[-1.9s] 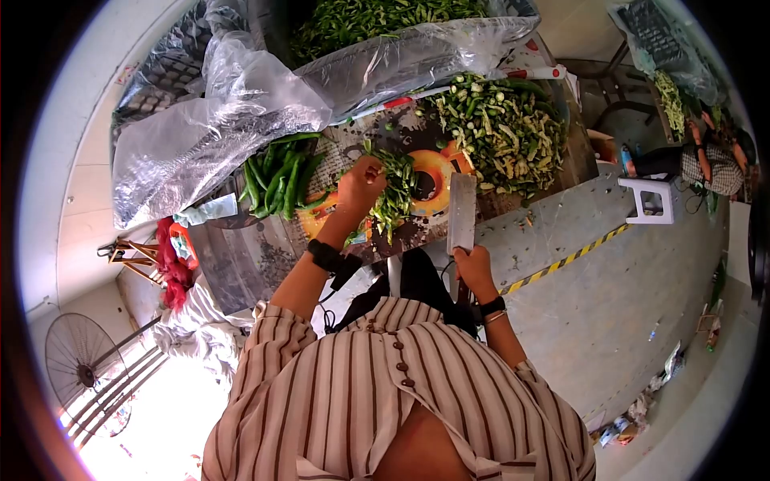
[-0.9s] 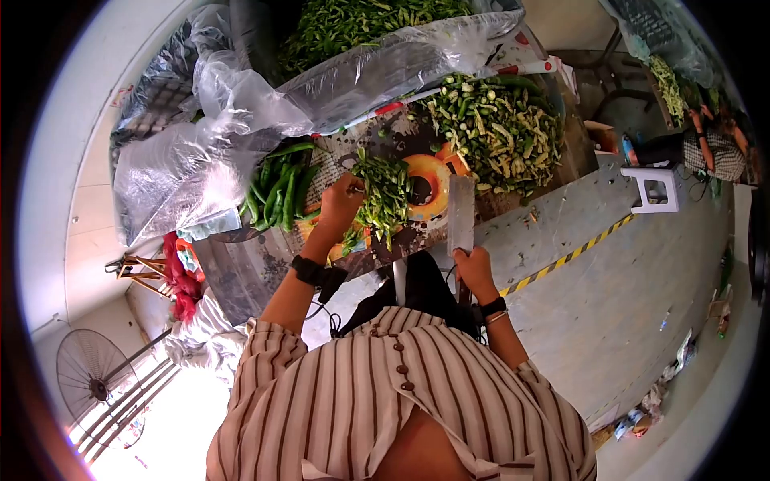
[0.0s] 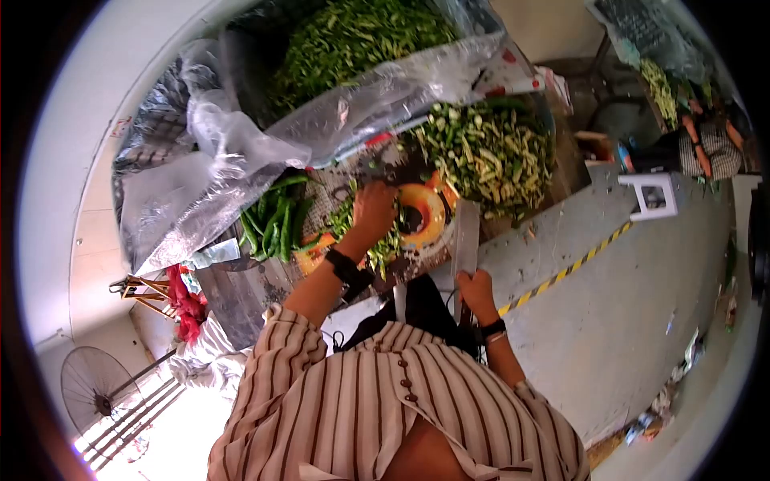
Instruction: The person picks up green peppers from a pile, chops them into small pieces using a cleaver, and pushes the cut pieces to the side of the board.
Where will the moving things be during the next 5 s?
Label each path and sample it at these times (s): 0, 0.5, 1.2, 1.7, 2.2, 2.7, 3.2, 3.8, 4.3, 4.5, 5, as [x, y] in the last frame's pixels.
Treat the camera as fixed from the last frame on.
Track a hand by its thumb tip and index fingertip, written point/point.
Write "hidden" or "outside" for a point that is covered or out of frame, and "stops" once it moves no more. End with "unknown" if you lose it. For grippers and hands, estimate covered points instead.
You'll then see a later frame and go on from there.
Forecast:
steel cleaver: [466, 242] [461, 236] [458, 236] [428, 241] [429, 239] [428, 240] [460, 224] [450, 239] [443, 238] [444, 241] [437, 243]
left hand: [393, 207]/[395, 192] [392, 208]/[398, 197] [396, 209]/[395, 205] [395, 210]/[395, 203] [394, 214]/[395, 207] [393, 215]/[394, 212] [415, 183]/[414, 174] [415, 204]/[418, 199] [411, 204]/[411, 201] stops
right hand: [459, 270]/[460, 284] [457, 264]/[458, 279] [457, 264]/[460, 281] [430, 266]/[438, 279] [434, 266]/[441, 278] [435, 265]/[441, 276] [457, 253]/[462, 268] [452, 268]/[456, 280] [446, 267]/[450, 280] [446, 270]/[452, 283] [437, 271]/[443, 280]

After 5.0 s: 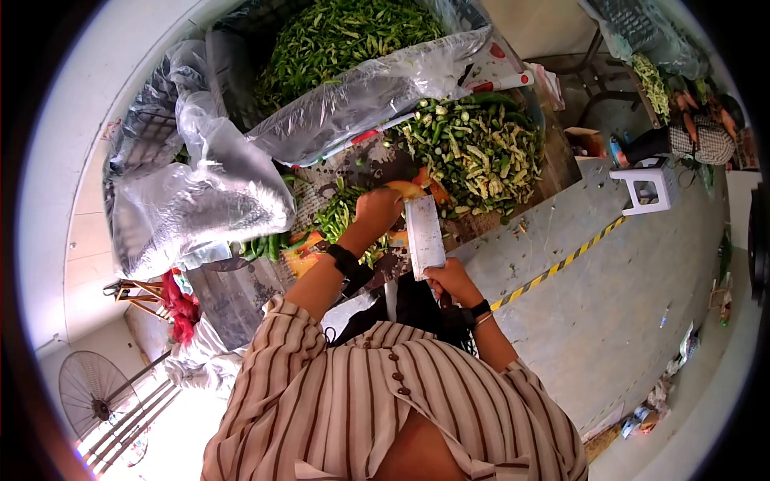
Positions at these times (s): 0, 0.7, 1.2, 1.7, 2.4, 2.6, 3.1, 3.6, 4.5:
steel cleaver: [425, 239] [429, 245] [414, 252] [399, 259] [401, 256] [398, 263] [396, 267] [407, 259] [407, 279]
left hand: [398, 200]/[396, 198] [458, 180]/[460, 166] [327, 253]/[322, 241] [346, 250]/[340, 231] [353, 248]/[356, 235] [355, 242]/[358, 235] [355, 243]/[358, 235] [354, 226]/[354, 214] [369, 257]/[371, 249]
right hand: [425, 267]/[431, 277] [427, 271]/[432, 279] [421, 282]/[430, 294] [412, 284]/[424, 295] [412, 283]/[422, 294] [411, 290]/[426, 302] [411, 294]/[423, 304] [414, 289]/[422, 300] [419, 303]/[431, 313]

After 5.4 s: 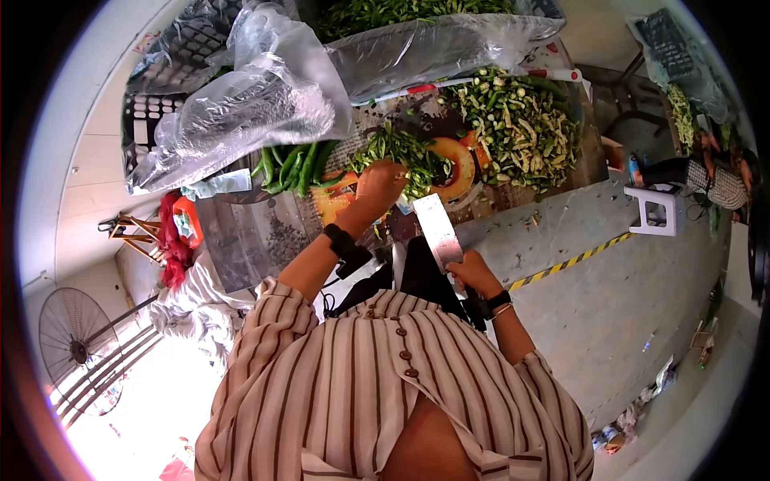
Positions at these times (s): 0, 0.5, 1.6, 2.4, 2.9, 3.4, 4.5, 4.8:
steel cleaver: [439, 233] [439, 234] [432, 213] [433, 221] [428, 205] [431, 211] [423, 215] [415, 221]
left hand: [405, 177]/[403, 168] [411, 173]/[407, 164] [404, 180]/[401, 177] [387, 160]/[386, 146] [356, 184]/[358, 171] [375, 180]/[374, 169] [376, 193]/[379, 181] [372, 191]/[375, 179]
right hand: [447, 262]/[456, 274] [448, 262]/[457, 274] [439, 241]/[445, 253] [446, 248]/[454, 261] [439, 235]/[447, 248] [441, 239]/[450, 255] [437, 245]/[444, 257] [429, 249]/[437, 261]

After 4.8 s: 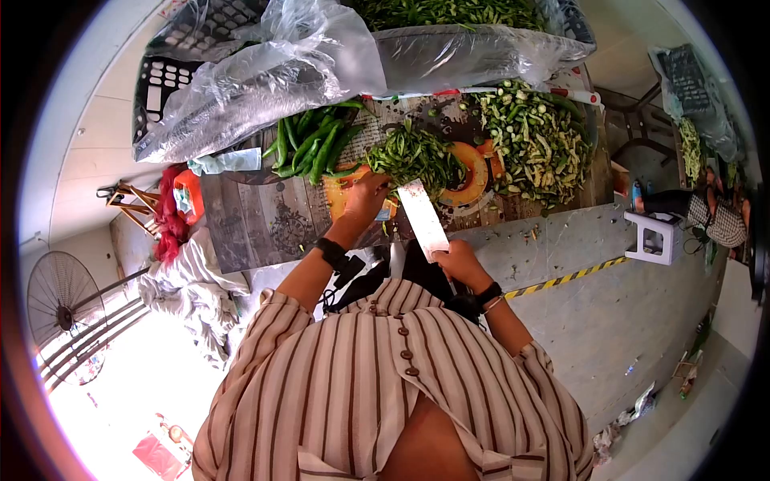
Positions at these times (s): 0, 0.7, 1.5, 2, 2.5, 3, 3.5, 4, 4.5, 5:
steel cleaver: [425, 221] [421, 216] [421, 215] [420, 214] [430, 216] [460, 216] [462, 210] [460, 211] [471, 206] [453, 199]
left hand: [385, 187]/[390, 175] [386, 186]/[389, 174] [389, 184]/[391, 175] [388, 180]/[388, 175] [465, 130]/[472, 116] [439, 151]/[448, 146] [438, 151]/[441, 144] [431, 153]/[436, 147] [416, 159]/[427, 148] [390, 190]/[381, 148]
right hand: [436, 250]/[442, 263] [432, 244]/[441, 257] [436, 241]/[445, 245] [435, 242]/[444, 246] [443, 248]/[452, 257] [464, 246]/[468, 260] [466, 240]/[468, 252] [464, 241]/[466, 256] [466, 239]/[468, 254] [453, 228]/[457, 247]

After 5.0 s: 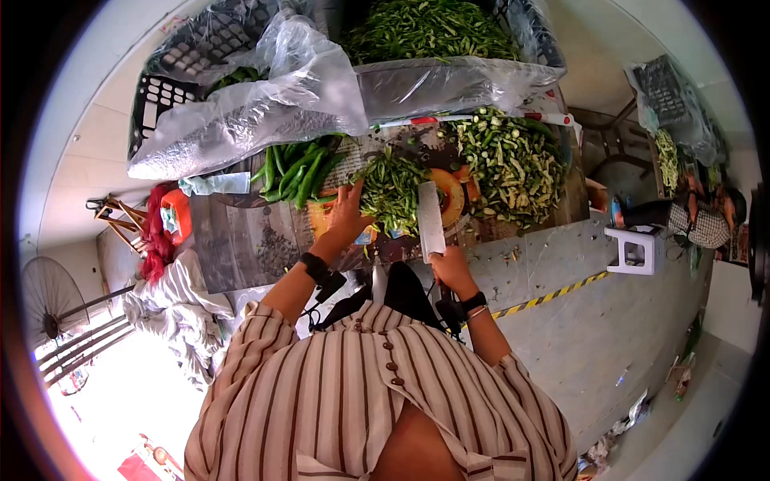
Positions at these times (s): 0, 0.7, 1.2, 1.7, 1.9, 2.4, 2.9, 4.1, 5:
steel cleaver: [431, 222] [440, 231] [404, 240] [421, 241] [432, 241] [443, 236] [418, 220] [358, 222] [346, 205]
left hand: [371, 215]/[362, 175] [375, 195]/[375, 170] [351, 216]/[352, 198] [377, 163]/[378, 147] [390, 149]/[388, 136] [391, 144]/[388, 139] [356, 225]/[353, 220] [350, 234]/[351, 228] [354, 233]/[358, 227]
right hand: [431, 251]/[435, 268] [443, 263]/[448, 278] [419, 266]/[430, 275] [428, 267]/[438, 282] [438, 267]/[445, 284] [446, 263]/[453, 282] [422, 249]/[430, 269] [379, 251]/[390, 256] [367, 235]/[372, 239]

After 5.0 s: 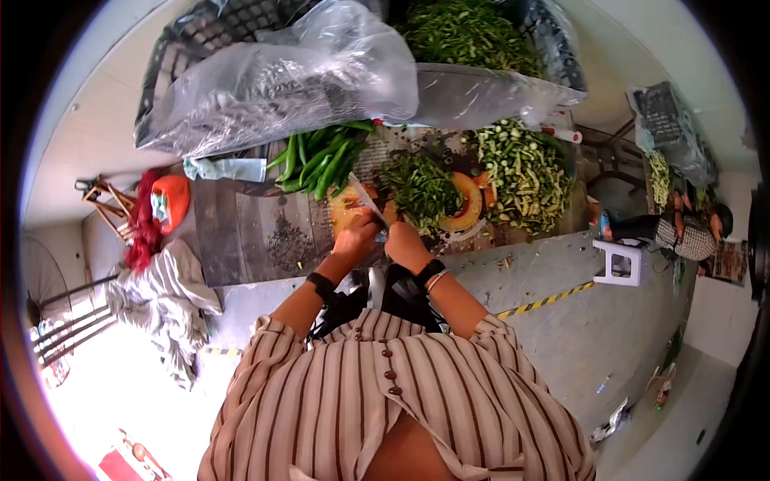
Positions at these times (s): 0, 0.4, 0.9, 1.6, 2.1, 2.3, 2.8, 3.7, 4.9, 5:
steel cleaver: [368, 201] [408, 202] [439, 209] [412, 236] [411, 236] [411, 237] [361, 233] [337, 218] [499, 228] [510, 234]
long green pepper: hidden hidden hidden [339, 159] [355, 177] [348, 220] [344, 242] [331, 237] stops
left hand: [376, 230]/[381, 223] [380, 246]/[382, 225] [387, 213]/[389, 200] [337, 168]/[337, 155] [347, 181]/[340, 168] [341, 221]/[334, 215] [337, 234]/[331, 231] [321, 234]/[319, 227] [388, 216]/[394, 206] [414, 202]/[420, 190]
right hand: [388, 233]/[393, 237] [411, 234]/[417, 247] [435, 241]/[439, 260] [421, 262]/[428, 277] [419, 263]/[427, 276] [419, 263]/[427, 278] [399, 252]/[401, 250] [375, 232]/[378, 231] [486, 254]/[484, 266] [494, 260]/[491, 273]

